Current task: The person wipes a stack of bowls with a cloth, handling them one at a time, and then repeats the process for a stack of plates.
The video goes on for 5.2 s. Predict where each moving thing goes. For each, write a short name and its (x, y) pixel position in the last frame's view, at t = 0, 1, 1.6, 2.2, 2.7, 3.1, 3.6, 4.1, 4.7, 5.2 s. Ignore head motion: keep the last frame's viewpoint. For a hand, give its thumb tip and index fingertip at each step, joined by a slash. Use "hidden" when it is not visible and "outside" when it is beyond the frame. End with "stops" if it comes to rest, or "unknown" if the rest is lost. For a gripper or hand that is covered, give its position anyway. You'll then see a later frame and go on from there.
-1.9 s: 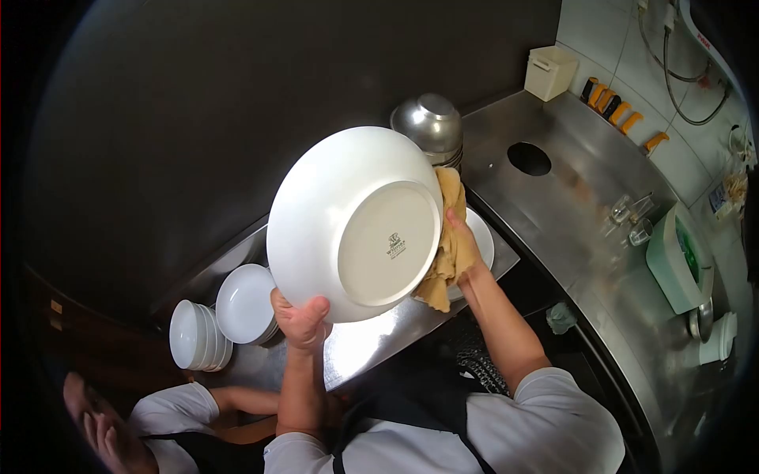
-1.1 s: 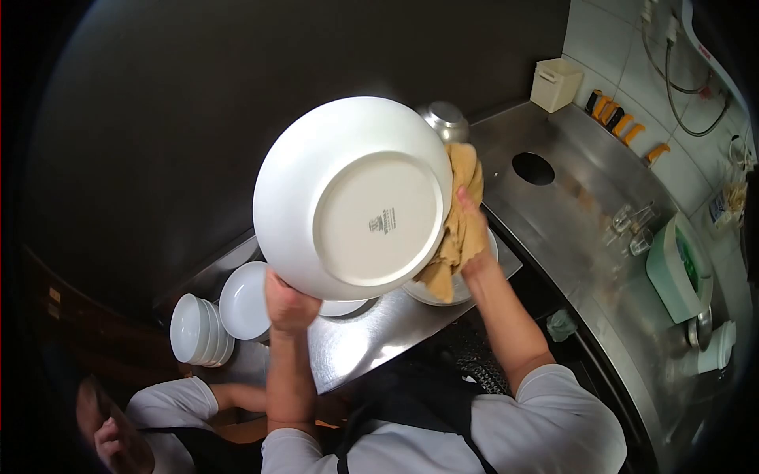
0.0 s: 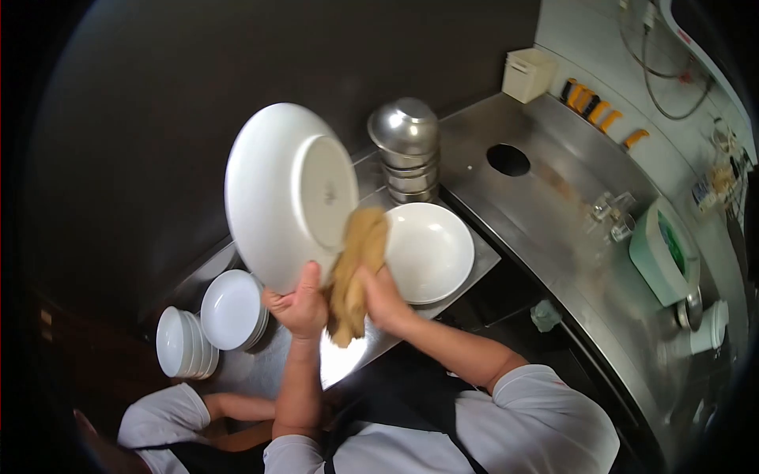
yellow cloth: (356, 273) (384, 305) (434, 262) (452, 269) (483, 272) (485, 225) (380, 252) (450, 238) (411, 218) (396, 295)
large white deep plate: (292, 199) (333, 229) (315, 271) (310, 269) stops
left hand: (313, 266)/(302, 256) (343, 288)/(345, 275) (324, 311)/(331, 302) (327, 307)/(327, 297) (341, 309)/(327, 290) (422, 308)/(410, 289) (410, 314)/(405, 300) (410, 310)/(403, 301) (418, 310)/(401, 303) (424, 310)/(380, 295)
right hand: (353, 259)/(348, 246) (384, 248)/(363, 250) (448, 229)/(422, 226) (476, 231)/(451, 224) (517, 238)/(495, 225) (508, 215)/(493, 202) (389, 279)/(368, 257) (436, 263)/(434, 242) (402, 244)/(401, 212) (395, 298)/(392, 282)

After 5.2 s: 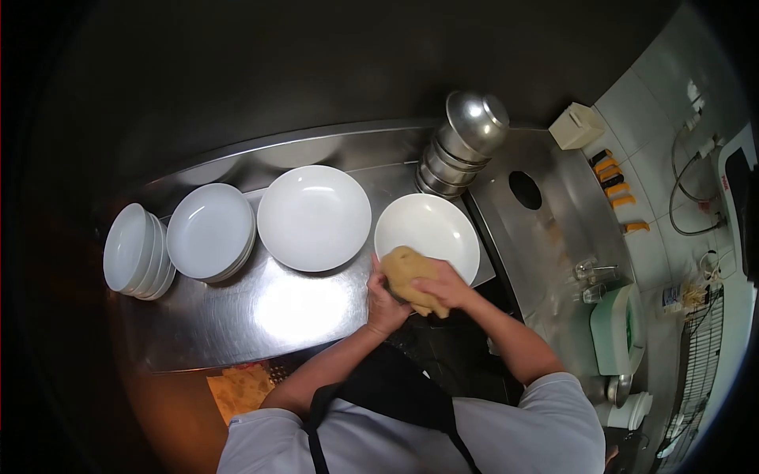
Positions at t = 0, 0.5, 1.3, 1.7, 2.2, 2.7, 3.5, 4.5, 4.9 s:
yellow cloth: (412, 278) (430, 214) (427, 206) (437, 257) (483, 262) (522, 279) (478, 188) (379, 248) (423, 195)
large white deep plate: (428, 242) (428, 242) (428, 242) (428, 242) (428, 242) (444, 245) (453, 242) (293, 163) (295, 174)
left hand: (425, 301)/(387, 272) (415, 287)/(366, 248) (412, 295)/(410, 285) (409, 294)/(407, 264) (411, 301)/(422, 266) (413, 293)/(427, 279) (442, 253)/(444, 239) (275, 314)/(257, 271) (233, 278)/(225, 200)
right hand: (413, 282)/(409, 263) (404, 239)/(415, 204) (416, 229)/(409, 206) (418, 258)/(433, 246) (505, 247)/(486, 229) (558, 273)/(547, 249) (460, 220)/(487, 175) (399, 182)/(367, 168) (430, 153)/(408, 146)

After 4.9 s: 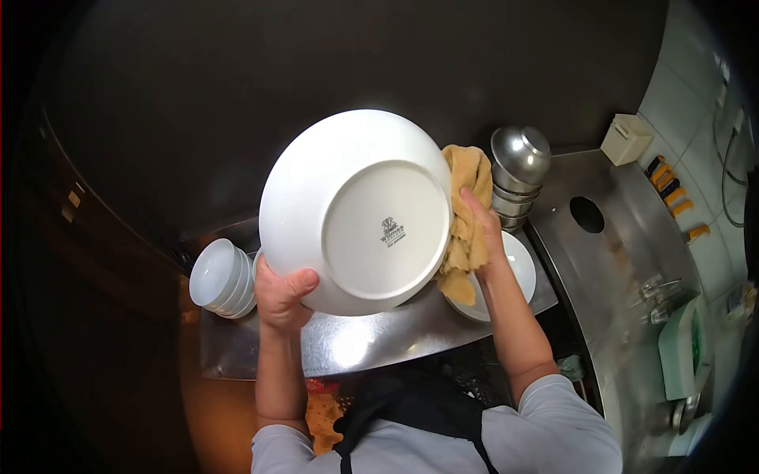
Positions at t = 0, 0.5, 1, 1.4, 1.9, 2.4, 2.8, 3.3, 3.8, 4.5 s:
yellow cloth: (465, 225) (400, 253) (412, 215) (425, 224) (399, 323) (519, 289) (520, 292) (512, 291) (522, 291) (467, 262)
large white deep plate: (356, 212) (349, 184) (343, 194) (319, 204) (307, 200) (403, 251) (397, 253) (391, 253) stops
left hand: (309, 277)/(306, 230) (367, 257)/(361, 246) (368, 268)/(363, 265) (291, 271)/(280, 240) (289, 253)/(281, 231) (402, 293)/(405, 286) (395, 291)/(400, 289) (391, 298)/(393, 290) (402, 302)/(398, 285) (475, 327)/(476, 314)
right hand: (463, 189)/(450, 185) (372, 291)/(395, 247) (397, 217)/(397, 205) (415, 218)/(414, 203) (396, 326)/(390, 298) (529, 284)/(520, 270) (527, 289)/(522, 274) (522, 286)/(515, 274) (531, 288)/(528, 272) (456, 294)/(449, 265)

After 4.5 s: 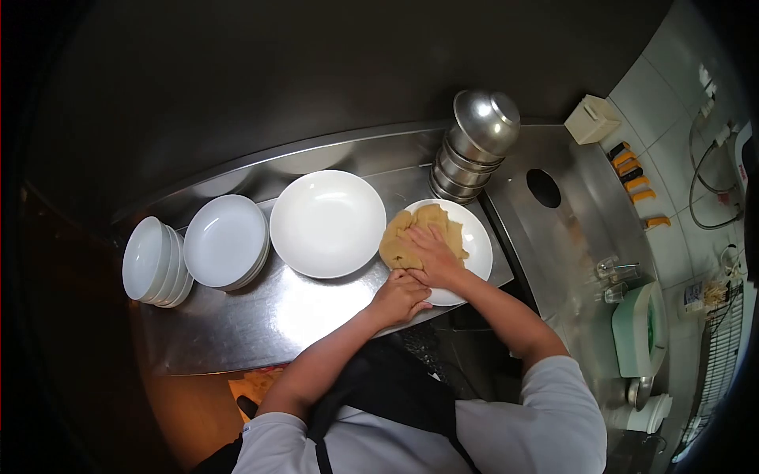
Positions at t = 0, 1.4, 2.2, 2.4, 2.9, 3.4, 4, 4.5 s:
yellow cloth: (419, 236) (422, 220) (455, 244) (419, 270) (519, 271) (533, 297) (501, 265) (494, 233)
large white deep plate: (442, 251) (442, 251) (442, 251) (442, 251) (444, 246) (472, 258) (484, 238) (471, 227)
left hand: (429, 308)/(429, 294) (427, 303)/(411, 275) (436, 300)/(418, 273) (429, 294)/(399, 252) (432, 303)/(435, 278) (467, 303)/(457, 297) (473, 293)/(479, 276) (457, 269)/(457, 248)
right hand: (406, 270)/(399, 239) (401, 249)/(412, 211) (440, 256)/(452, 231) (413, 270)/(417, 253) (548, 269)/(534, 248) (554, 301)/(545, 280) (479, 288)/(498, 260) (474, 249)/(481, 228)

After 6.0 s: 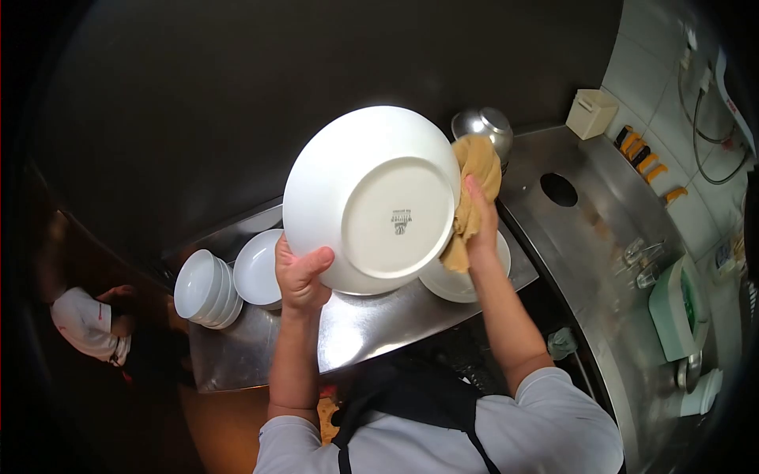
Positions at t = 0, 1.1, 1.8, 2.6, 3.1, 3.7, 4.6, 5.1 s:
yellow cloth: (473, 193) (407, 149) (382, 196) (395, 213) (367, 239) (360, 217) (272, 268) (292, 214)
large white deep plate: (371, 199) (328, 193) (268, 193) (274, 193) (261, 201) (225, 221) (248, 222) (254, 232)
left hand: (330, 254)/(321, 212) (330, 275)/(322, 255) (228, 276)/(215, 245) (203, 282)/(214, 236) (203, 287)/(210, 241) (202, 289)/(190, 265) (257, 291)/(238, 273) (269, 298)/(248, 280)
right hand: (470, 179)/(464, 170) (382, 155)/(394, 135) (367, 180)/(357, 166) (381, 190)/(361, 178) (360, 216)/(335, 205) (324, 272)/(320, 245) (283, 297)/(272, 249) (288, 244)/(288, 201)

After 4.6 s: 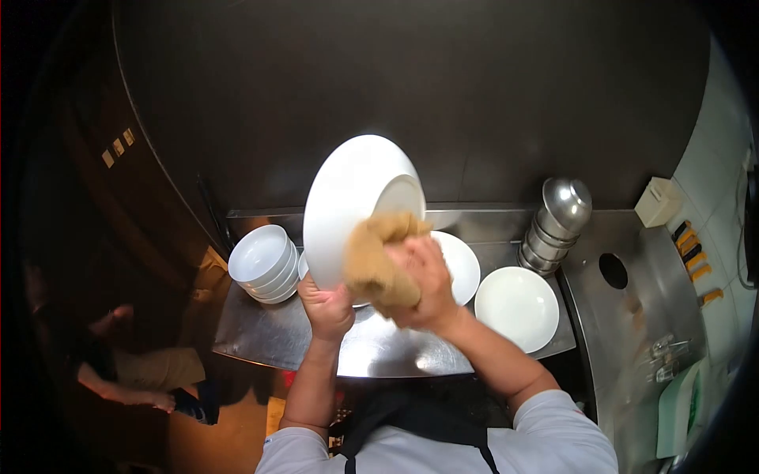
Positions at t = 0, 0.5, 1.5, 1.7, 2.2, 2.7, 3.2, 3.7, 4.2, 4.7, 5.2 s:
yellow cloth: (382, 261) (416, 220) (444, 184) (433, 282) (528, 299) (551, 309) (549, 308) (557, 309) (563, 298) (496, 300) (520, 341)
large white deep plate: (362, 213) (366, 224) (382, 245) (360, 222) (402, 230) (440, 269) (435, 269) stops
left hand: (358, 276)/(344, 255) (371, 286)/(357, 263) (365, 289)/(356, 264) (339, 269)/(327, 241) (378, 256)/(374, 237) (437, 301)/(440, 298) (432, 306)/(435, 301) (439, 312)/(437, 300) (496, 354)/(501, 341) (486, 363)/(489, 350) (491, 360)/(490, 345)
right hand: (380, 290)/(391, 244) (403, 245)/(416, 208) (434, 177)/(438, 163) (436, 255)/(426, 252) (536, 289)/(531, 280) (565, 300)/(561, 291) (560, 300)/(558, 291) (570, 301)/(568, 293) (571, 292)/(572, 284) (489, 324)/(485, 299) (503, 344)/(513, 336)

